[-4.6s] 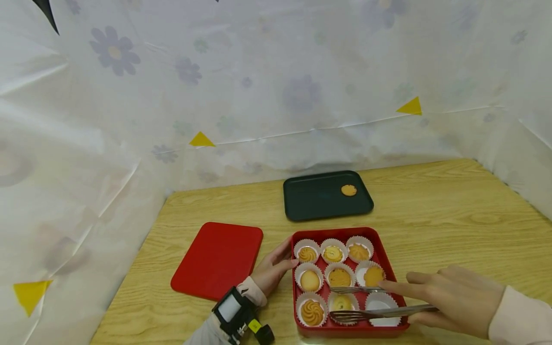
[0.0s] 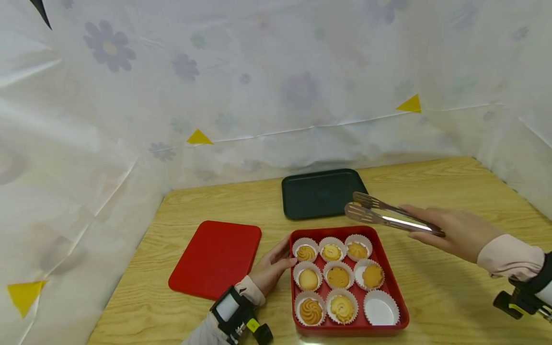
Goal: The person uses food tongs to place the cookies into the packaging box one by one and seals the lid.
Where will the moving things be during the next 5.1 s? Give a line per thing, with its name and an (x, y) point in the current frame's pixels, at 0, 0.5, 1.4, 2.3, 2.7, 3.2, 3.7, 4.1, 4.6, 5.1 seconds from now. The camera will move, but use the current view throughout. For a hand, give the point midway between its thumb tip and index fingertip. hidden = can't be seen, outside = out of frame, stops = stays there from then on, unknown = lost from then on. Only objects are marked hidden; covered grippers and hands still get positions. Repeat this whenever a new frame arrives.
metal food tongs: hidden (420, 255) (451, 298) (440, 300) (439, 286) (432, 271) (428, 269) (426, 269) (416, 220) (430, 220)
round golden cookie: hidden (362, 244) (380, 299) (372, 310) stops

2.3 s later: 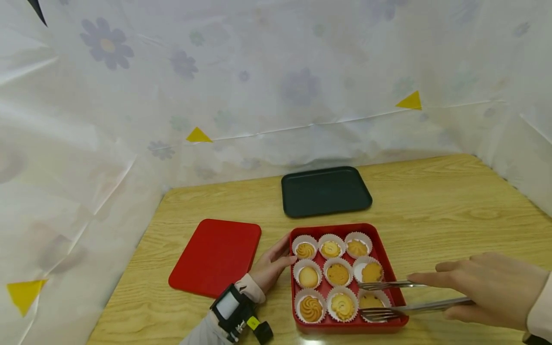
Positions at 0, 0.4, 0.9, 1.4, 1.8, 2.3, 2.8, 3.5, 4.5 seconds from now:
metal food tongs: (440, 297) (439, 284) (432, 269) (428, 267) (426, 266) (416, 218) (429, 218) (435, 218) hidden
right hand: (430, 299) (434, 284) (432, 274) (428, 274) (422, 272) (410, 222) (424, 219) (431, 220) unknown

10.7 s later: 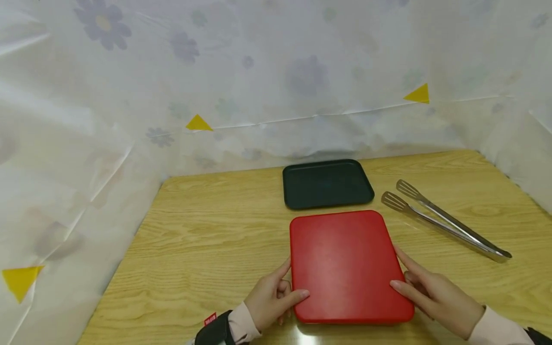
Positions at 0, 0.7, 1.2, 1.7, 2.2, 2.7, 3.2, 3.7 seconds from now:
red square lid: (347, 266) (347, 268) (347, 268) (347, 267) (348, 265) (347, 264) (347, 263) (345, 255)
left hand: (306, 272) (307, 271) (300, 257) (304, 247) (301, 240) (303, 234) (300, 221) (304, 217)
right hand: (395, 266) (398, 266) (397, 253) (389, 249) (389, 238) (380, 232) (381, 223) (375, 217)

